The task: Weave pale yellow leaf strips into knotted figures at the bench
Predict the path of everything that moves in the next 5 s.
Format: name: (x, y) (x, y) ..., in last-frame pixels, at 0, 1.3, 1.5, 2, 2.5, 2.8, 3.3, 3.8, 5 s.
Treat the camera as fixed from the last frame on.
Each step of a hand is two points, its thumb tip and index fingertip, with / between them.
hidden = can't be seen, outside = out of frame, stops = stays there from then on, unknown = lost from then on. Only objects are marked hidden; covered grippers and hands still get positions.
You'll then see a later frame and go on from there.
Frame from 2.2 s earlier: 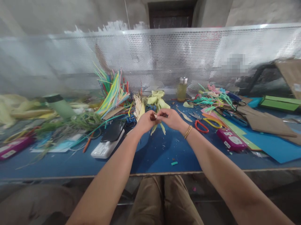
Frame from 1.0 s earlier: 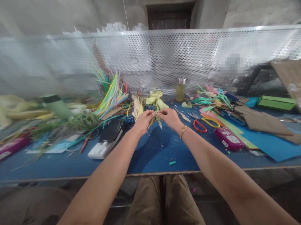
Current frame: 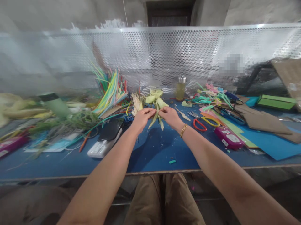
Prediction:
left hand: (158, 113)/(157, 113) (148, 109)/(147, 109) (153, 111)/(152, 112) (150, 110)/(150, 111) (159, 117)/(155, 118) (157, 118)/(154, 117) (157, 119)/(156, 115) (159, 113)/(156, 117) (155, 114)/(155, 116)

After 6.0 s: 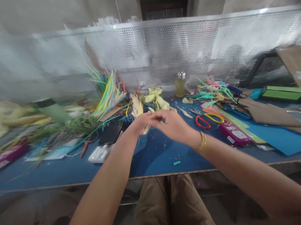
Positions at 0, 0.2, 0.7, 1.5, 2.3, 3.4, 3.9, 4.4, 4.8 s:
knotted pale yellow leaf strips: (148, 127) (157, 118) (159, 121) (157, 118) (156, 119) (156, 117) (155, 117) (155, 118) (159, 116)
left hand: (159, 115)/(157, 117) (161, 118)/(159, 119) (163, 121)/(160, 125) (162, 116)/(158, 118) (161, 117)/(158, 120) (161, 116)/(158, 118) (159, 118)/(155, 118) (159, 118)/(154, 119) (160, 115)/(160, 118)
right hand: (149, 123)/(147, 124) (156, 112)/(159, 115) (157, 112)/(159, 114) (157, 110)/(158, 115) (157, 110)/(159, 113) (159, 118)/(160, 121) (161, 117)/(164, 120) (162, 118)/(165, 120) (160, 113)/(161, 117)

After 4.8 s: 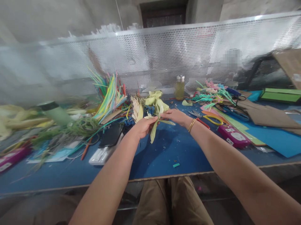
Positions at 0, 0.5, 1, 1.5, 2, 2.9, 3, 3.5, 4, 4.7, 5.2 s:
left hand: (159, 117)/(159, 120) (161, 119)/(159, 121) (160, 118)/(157, 118) (163, 123)/(160, 120) (163, 119)/(159, 122) (162, 120)/(163, 120) (162, 120)/(163, 121) (159, 117)/(160, 115) (162, 119)/(159, 120) (158, 115)/(156, 116) (159, 120)/(156, 119)
right hand: (159, 115)/(161, 119) (158, 115)/(161, 117) (161, 113)/(163, 109) (156, 115)/(158, 119) (158, 120)/(156, 116) (157, 110)/(160, 112) (157, 110)/(160, 113) (161, 113)/(161, 118) (161, 114)/(165, 117) (163, 112)/(167, 113) (160, 119)/(161, 123)

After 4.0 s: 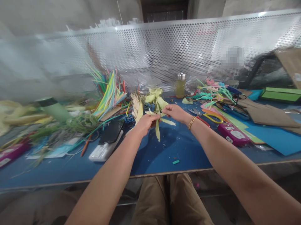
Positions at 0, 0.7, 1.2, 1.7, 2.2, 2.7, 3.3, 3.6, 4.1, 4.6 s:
left hand: (162, 117)/(159, 118) (158, 113)/(156, 113) (159, 118)/(156, 117) (159, 117)/(156, 116) (158, 115)/(154, 111) (160, 115)/(156, 113) (155, 116)/(154, 114) (156, 116)/(154, 114) (158, 116)/(154, 108) unknown
right hand: (161, 111)/(165, 115) (163, 109)/(167, 111) (160, 117)/(161, 120) (161, 117)/(162, 121) (158, 115)/(162, 114) (159, 114)/(159, 117) (160, 113)/(162, 118) (160, 114)/(162, 118) (162, 112)/(162, 116) (161, 107)/(160, 112)

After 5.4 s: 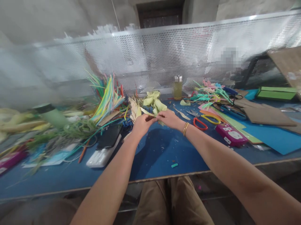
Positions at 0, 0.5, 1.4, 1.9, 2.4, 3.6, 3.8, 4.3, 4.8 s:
knotted pale yellow leaf strips: (156, 117) (155, 114) (157, 117) (155, 118) (154, 117) (156, 117) (156, 118) (159, 121) (159, 123)
left hand: (158, 120)/(156, 119) (154, 114)/(154, 115) (159, 116)/(160, 119) (155, 112)/(157, 117) (154, 112)/(157, 118) (161, 121)/(158, 122) (163, 123)/(158, 118) (164, 122)/(162, 122) (163, 124)/(162, 124)
right hand: (157, 117)/(159, 122) (161, 110)/(162, 112) (155, 114)/(160, 117) (154, 113)/(159, 117) (155, 114)/(158, 116) (158, 111)/(161, 107) (152, 118)/(157, 119) (157, 105)/(161, 116) (157, 105)/(160, 115)

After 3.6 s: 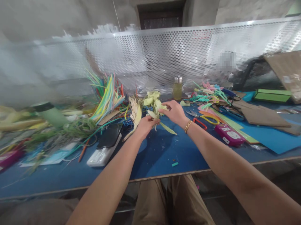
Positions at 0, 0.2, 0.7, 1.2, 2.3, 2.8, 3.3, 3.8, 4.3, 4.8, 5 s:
left hand: (162, 120)/(159, 122) (164, 123)/(159, 118) (165, 122)/(163, 122) (164, 123)/(163, 124) (159, 119)/(154, 121) (157, 117)/(155, 113) (158, 117)/(157, 115) (157, 118)/(157, 118) (155, 118)/(155, 118) (155, 118)/(155, 118) (156, 116)/(154, 111)
right hand: (159, 111)/(162, 107) (153, 118)/(158, 119) (159, 105)/(162, 115) (158, 105)/(161, 115) (160, 117)/(162, 120) (157, 118)/(158, 119) (160, 117)/(160, 119) (159, 116)/(162, 119) (159, 116)/(162, 120) (158, 116)/(161, 120) (160, 113)/(160, 116)

